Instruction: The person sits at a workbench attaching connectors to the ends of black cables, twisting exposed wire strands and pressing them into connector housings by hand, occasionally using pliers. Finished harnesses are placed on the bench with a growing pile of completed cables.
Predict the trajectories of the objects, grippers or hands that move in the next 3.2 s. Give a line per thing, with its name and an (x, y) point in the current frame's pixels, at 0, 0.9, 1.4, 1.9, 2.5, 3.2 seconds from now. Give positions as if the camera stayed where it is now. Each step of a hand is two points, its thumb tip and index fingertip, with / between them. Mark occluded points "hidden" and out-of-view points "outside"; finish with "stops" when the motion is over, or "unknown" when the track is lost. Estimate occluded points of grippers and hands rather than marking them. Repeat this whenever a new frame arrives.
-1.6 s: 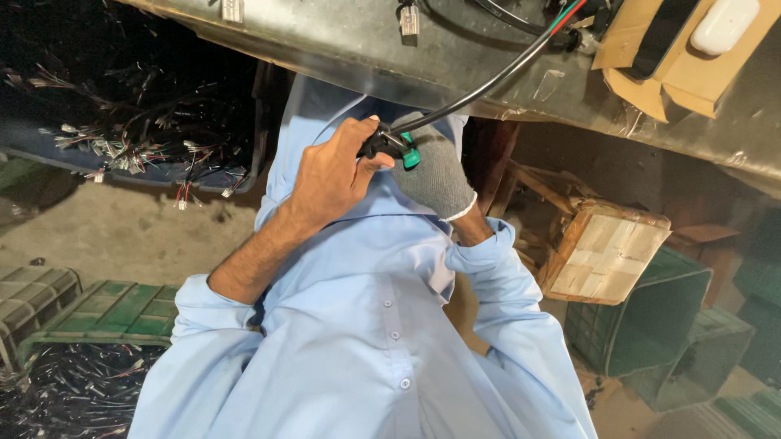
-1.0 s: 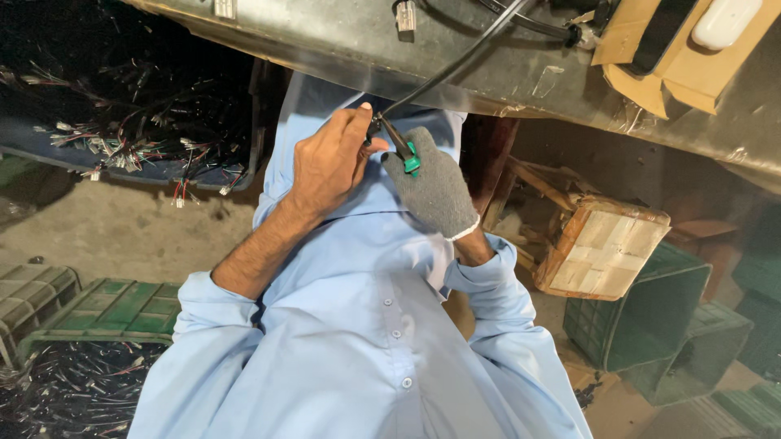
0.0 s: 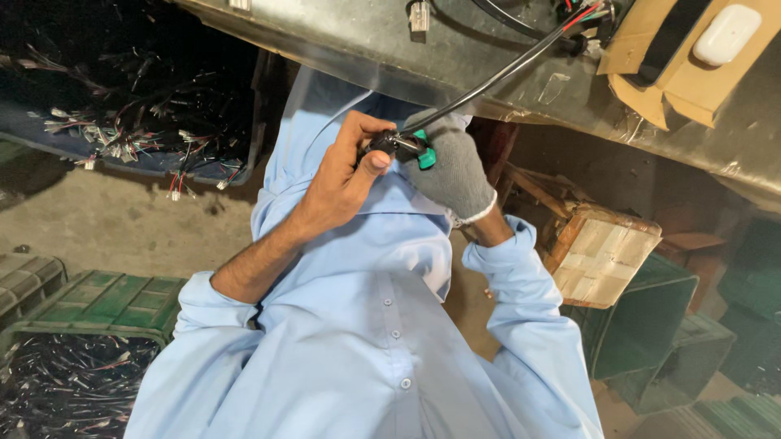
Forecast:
green-handled long-nose pliers: (417, 149) (415, 154) (434, 147) (439, 144) (434, 142) (413, 149)
black cable harness with connector: (494, 80) (466, 64) (459, 66) (462, 66) (479, 69) (469, 70)
left hand: (388, 152)/(387, 131) (387, 150)/(371, 112) (380, 142)/(370, 111) (390, 155)/(373, 117) (378, 149)/(383, 129) (395, 153)/(379, 113)
right hand: (405, 153)/(408, 123) (397, 163)/(418, 145) (429, 166)/(434, 130) (451, 154)/(466, 125) (431, 152)/(432, 116) (402, 159)/(420, 149)

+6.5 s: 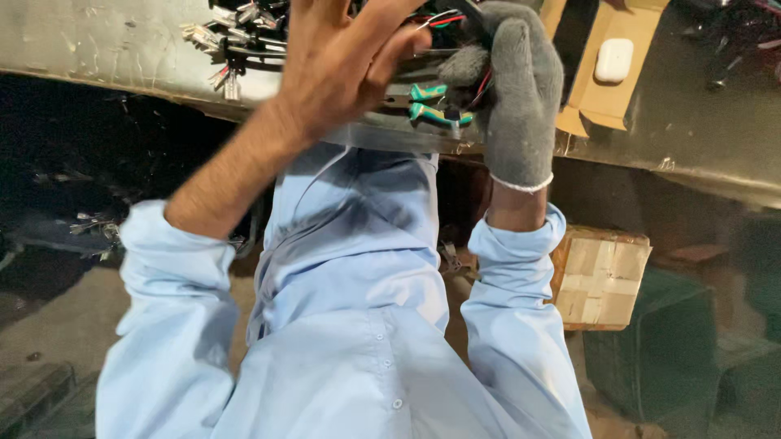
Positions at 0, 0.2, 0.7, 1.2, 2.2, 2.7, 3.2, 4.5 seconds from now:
green-handled long-nose pliers: (425, 106) (425, 106) (425, 106) (425, 106) (425, 106) (425, 106) (425, 106) (387, 200)
black cable harness with connector: (478, 18) (456, 67) (515, 81) (509, 127) (329, 154) (469, 147) (461, 141) (434, 136)
left hand: (417, 37)/outside (420, 156)/(406, 78) (378, 143)/(396, 112) (388, 150)/(375, 167) (243, 128)/(218, 98) (365, 198)/(364, 181) (365, 194)/(373, 180) (370, 204)/(359, 180)
right hand: (499, 34)/(479, 5) (465, 73)/(457, 27) (453, 122)/(457, 103) (425, 173)/(417, 159) (378, 192)/(384, 166) (389, 190)/(383, 173) (369, 201)/(375, 184) (367, 207)/(373, 183)

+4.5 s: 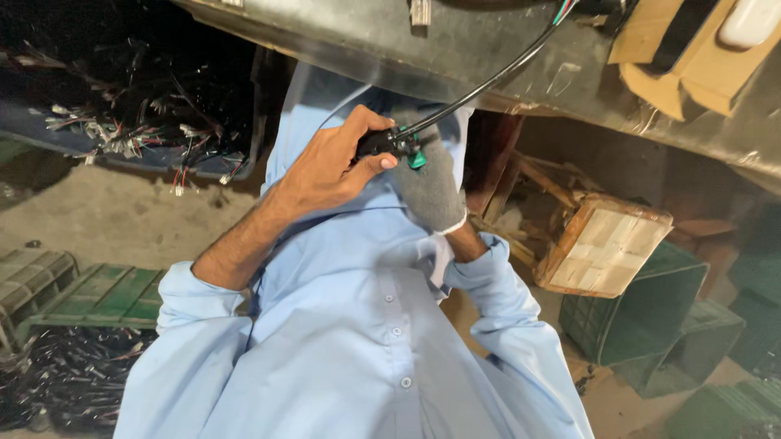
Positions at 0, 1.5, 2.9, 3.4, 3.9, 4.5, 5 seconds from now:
green-handled long-nose pliers: (412, 152) (400, 146) (457, 62) (482, 34) stops
black cable harness with connector: (486, 84) (443, 65) (139, 91) hidden hidden hidden hidden
black cable harness with connector: hidden hidden hidden hidden outside (573, 44) (592, 59)
left hand: (394, 158)/(384, 126) (369, 121)/(367, 95) (248, 85)/(184, 62) unknown
right hand: (388, 154)/(398, 126) (384, 158)/(399, 136) (427, 82)/(460, 31) (412, 98)/(429, 79) (479, 45)/(469, 5) (551, 71)/(524, 65) (592, 79)/(571, 61)

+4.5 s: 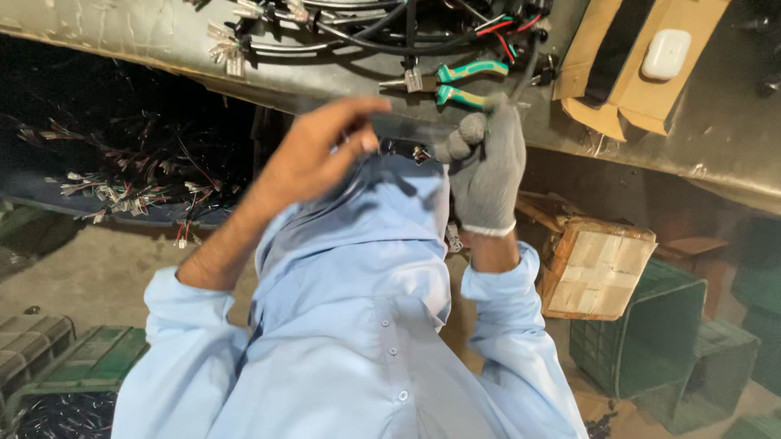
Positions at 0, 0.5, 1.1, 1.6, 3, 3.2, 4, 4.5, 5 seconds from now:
green-handled long-nose pliers: (445, 84) (445, 84) (445, 84) (445, 84) (445, 84) (445, 84) (447, 123) (396, 176) (396, 181)
black cable harness with connector: (522, 85) (541, 97) (428, 80) (396, 160) (450, 110) (454, 128) (444, 110) (450, 126) (429, 104)
left hand: (378, 141)/(384, 100) (376, 69)/(364, 14) (365, 62)/(356, 15) (389, 151)/(372, 140) (374, 189)/(381, 175) (379, 190)/(380, 172) (374, 172)/(366, 139) (376, 195)/(369, 168) (373, 183)/(357, 151)
right hand: (507, 108)/(485, 105) (544, 112)/(525, 99) (467, 136)/(458, 125) (424, 171)/(416, 160) (379, 194)/(386, 178) (386, 179)/(390, 167) (431, 130)/(454, 97) (393, 185)/(388, 156) (383, 193)/(399, 177)

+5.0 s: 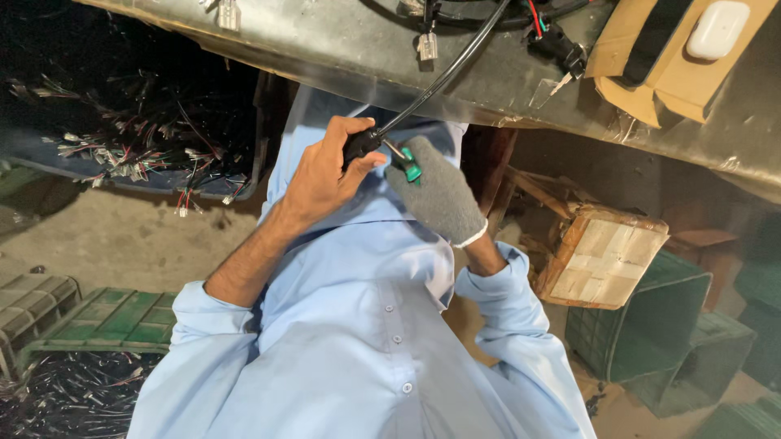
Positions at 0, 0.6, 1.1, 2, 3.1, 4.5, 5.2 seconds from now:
green-handled long-nose pliers: (405, 160) (400, 159) (395, 148) (398, 150) (472, 56) stops
black cable harness with connector: hidden hidden hidden hidden outside (393, 140) (438, 83)
left hand: (381, 161)/(365, 126) (380, 157)/(364, 123) (375, 138)/(365, 104) (387, 144)/(370, 104) (464, 22)/outside (339, 103)/(325, 93) (394, 157)/(402, 133)
right hand: (390, 171)/(408, 155) (383, 171)/(406, 161) (381, 161)/(401, 141) (380, 160)/(392, 145) (528, 73)/(576, 46) (411, 161)/(414, 134) (396, 145)/(396, 139)

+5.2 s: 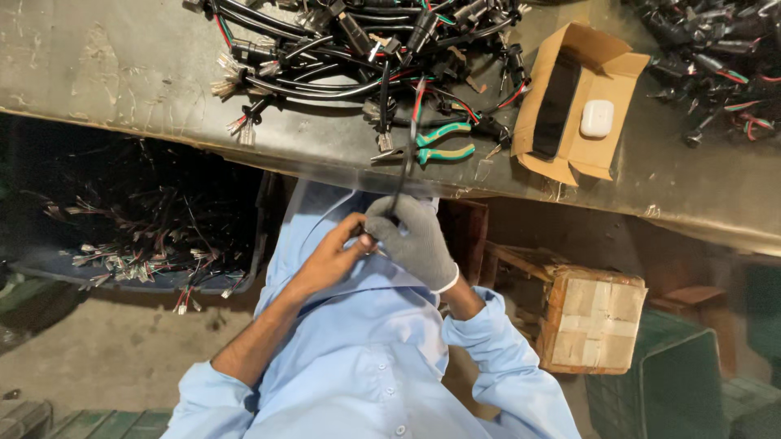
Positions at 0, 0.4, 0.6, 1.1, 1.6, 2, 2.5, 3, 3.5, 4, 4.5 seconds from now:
green-handled long-nose pliers: (426, 146) (426, 146) (426, 146) (426, 146) (426, 146) (426, 165) (434, 205) (395, 223) (394, 228) (387, 236) (382, 233)
black cable harness with connector: (404, 171) (426, 182) (429, 180) (440, 185) (444, 180) (408, 155) (433, 179) (428, 179) (429, 181) (422, 177) (421, 175)
left hand: (375, 231)/(381, 213) (373, 234)/(374, 219) (372, 231)/(380, 219) (382, 237)/(384, 220) (374, 223)/(377, 203) (359, 203)/(350, 175) (370, 237)/(372, 208) (371, 237)/(365, 208) (367, 239)/(366, 221) (371, 232)/(355, 207) (367, 227)/(353, 202)
right hand: (375, 220)/(375, 216) (375, 234)/(379, 218) (373, 240)/(379, 224) (379, 230)/(385, 215) (391, 212)/(396, 203) (397, 184)/(428, 143) (401, 197)/(397, 190) (378, 221)/(378, 207) (381, 228)/(379, 211) (375, 247)/(392, 236) (369, 244)/(388, 232)

